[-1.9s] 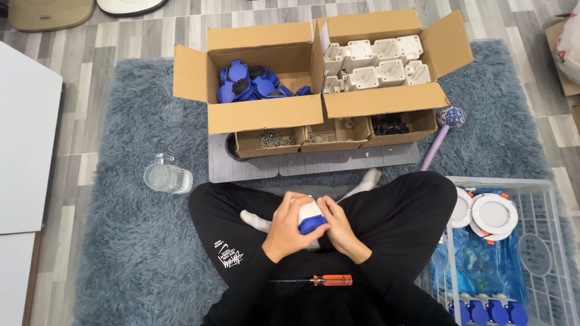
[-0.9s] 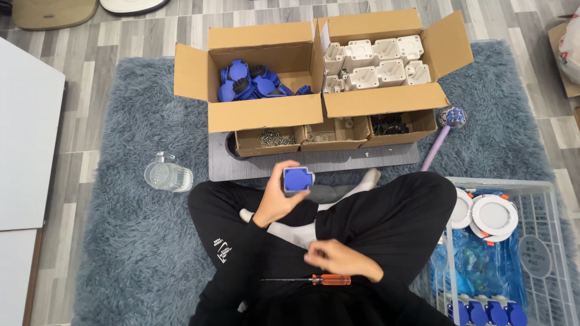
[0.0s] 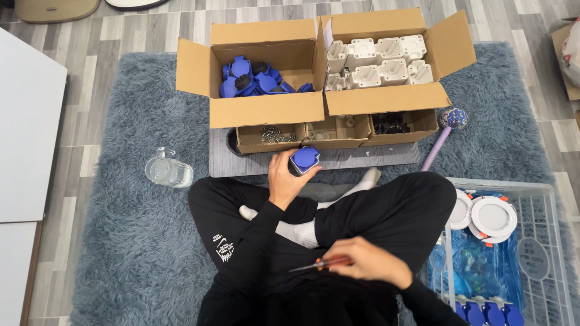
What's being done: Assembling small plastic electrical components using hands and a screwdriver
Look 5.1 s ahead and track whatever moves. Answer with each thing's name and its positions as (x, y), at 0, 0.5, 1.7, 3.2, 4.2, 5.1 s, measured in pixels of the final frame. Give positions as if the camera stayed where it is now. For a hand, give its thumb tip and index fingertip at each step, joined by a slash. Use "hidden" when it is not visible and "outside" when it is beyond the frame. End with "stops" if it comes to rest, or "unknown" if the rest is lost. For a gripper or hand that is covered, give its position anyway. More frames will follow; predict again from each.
orange-handled screwdriver: (326, 264) (372, 163) (335, 132) (350, 131) (370, 121) (342, 120)
small metal screw: hidden hidden hidden (276, 140) (327, 160) (319, 152)
left hand: (318, 168)/(299, 152) (322, 178)/(303, 148) (274, 140)/(269, 130) (275, 141)/(277, 136) (324, 181)/(316, 153) (325, 177)/(314, 153)
right hand: (333, 271)/(323, 262) (386, 167)/(408, 139) (351, 128)/(364, 115) (373, 125)/(387, 112) (374, 115)/(396, 82) (345, 118)/(354, 83)

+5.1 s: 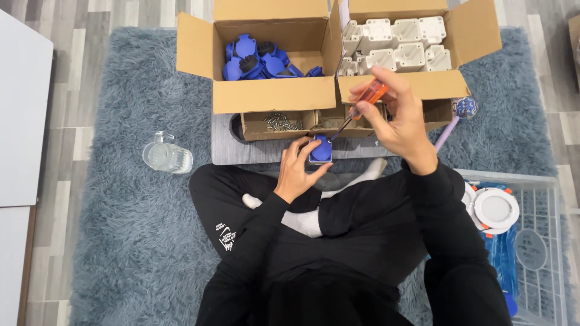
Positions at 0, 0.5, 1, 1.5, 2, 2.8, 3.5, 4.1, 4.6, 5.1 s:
orange-handled screwdriver: (359, 108) (350, 104) (349, 110) (352, 103) (351, 105) (351, 104) (345, 109) (346, 107) (347, 108) (349, 113)
right hand: (360, 104)/(374, 66) (335, 102)/(345, 61) (357, 112)/(341, 72) (334, 99)/(340, 68) (346, 110)/(341, 73) (345, 107)/(340, 65) (352, 113)/(335, 71) (349, 112)/(332, 68) (333, 109)/(333, 73) (356, 118)/(335, 72)

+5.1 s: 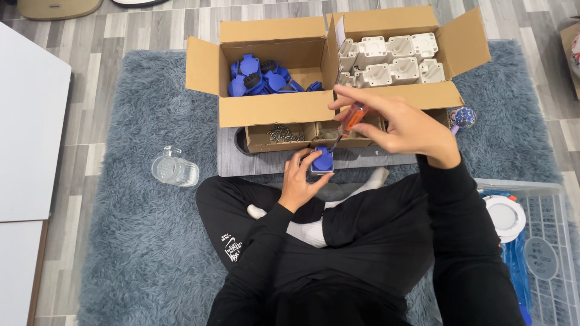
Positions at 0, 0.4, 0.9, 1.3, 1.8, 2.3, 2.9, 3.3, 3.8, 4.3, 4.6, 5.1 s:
orange-handled screwdriver: (349, 123) (348, 122) (346, 126) (346, 126) (349, 124) (316, 135) (346, 133) (352, 131) (360, 129) (366, 131) (363, 133) (371, 131)
small metal screw: hidden hidden hidden hidden hidden hidden hidden (279, 129) (275, 128) (278, 132) (277, 136) (286, 152)
left hand: (331, 175)/(320, 151) (331, 174)/(321, 151) (331, 174)/(320, 151) (331, 174)/(320, 151) (329, 175)/(319, 153) (333, 175)/(311, 156) (283, 135)/(278, 125) (279, 132)/(279, 128) (275, 130)/(278, 127) (271, 134)/(273, 128) (270, 137)/(273, 130) (282, 153)/(284, 150)
right hand: (356, 128)/(334, 86) (331, 121)/(331, 89) (347, 133)/(333, 102) (338, 133)/(347, 101) (351, 125)/(375, 104) (315, 138)/(329, 127) (358, 132)/(379, 122) (364, 130)/(385, 121) (380, 127)/(400, 118) (391, 128)/(408, 119) (387, 130)/(406, 118) (391, 123)/(411, 102)

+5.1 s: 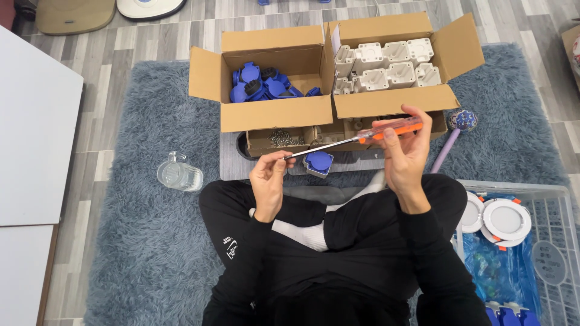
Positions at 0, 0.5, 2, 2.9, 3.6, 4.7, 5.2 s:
orange-handled screwdriver: (368, 136) (379, 132) (348, 133) (338, 140) stops
small metal screw: (286, 158) (302, 166) (329, 167) hidden hidden hidden hidden
left hand: (283, 158)/(285, 156) (303, 168)/(302, 165) (331, 177)/(318, 159) stops
right hand: (387, 128)/(407, 107) (399, 120)/(429, 88) (356, 133)/(357, 95) (342, 140)/(329, 100) (346, 143)/(329, 101) (334, 141)/(326, 109) (350, 142)/(325, 99)

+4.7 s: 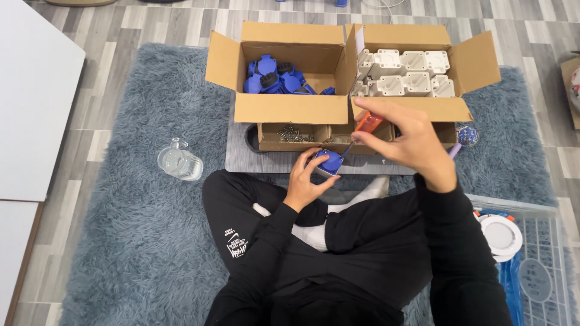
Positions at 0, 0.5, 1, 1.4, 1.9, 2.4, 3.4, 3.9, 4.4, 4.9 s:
orange-handled screwdriver: (360, 131) (364, 133) (364, 128) (361, 132) (361, 131) (360, 131) (361, 133) (361, 134) (368, 142) (372, 135)
right hand: (355, 134)/(354, 100) (373, 136)/(356, 90) (349, 124)/(356, 89) (360, 136)/(353, 95) (357, 132)/(354, 92) (350, 130)/(351, 100) (354, 134)/(350, 100) (356, 136)/(364, 105) (364, 133)/(376, 111) (370, 124)/(380, 102)

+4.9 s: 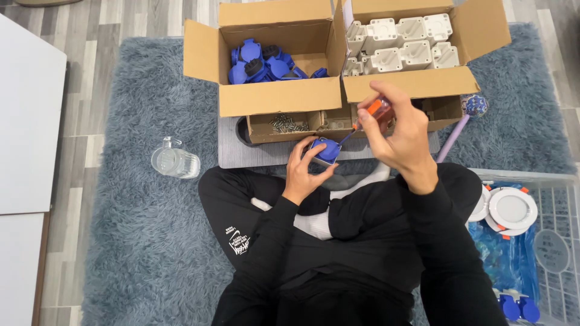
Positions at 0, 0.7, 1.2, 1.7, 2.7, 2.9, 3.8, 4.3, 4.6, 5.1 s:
orange-handled screwdriver: (365, 120) (338, 123) (326, 125) (358, 119) (372, 120) (369, 122) (330, 161) (283, 150) (283, 148) (293, 137)
small metal screw: hidden hidden hidden hidden (282, 125) (277, 129) (300, 145) (317, 158) (317, 155) (318, 146)
left hand: (335, 163)/(325, 144) (334, 163)/(322, 144) (334, 166)/(319, 142) (288, 127)/(284, 113) (276, 129)/(277, 122) (271, 130)/(274, 124) (323, 173)/(330, 150) (287, 155)/(260, 125) (286, 150)/(257, 120) (297, 142)/(272, 110)
right hand: (362, 107)/(371, 81) (349, 123)/(364, 108) (332, 126)/(344, 114) (385, 115)/(399, 104) (404, 116)/(415, 107) (400, 119)/(411, 109) (320, 168)/(326, 141) (322, 165)/(331, 145) (321, 165)/(327, 152) (322, 166)/(328, 154)

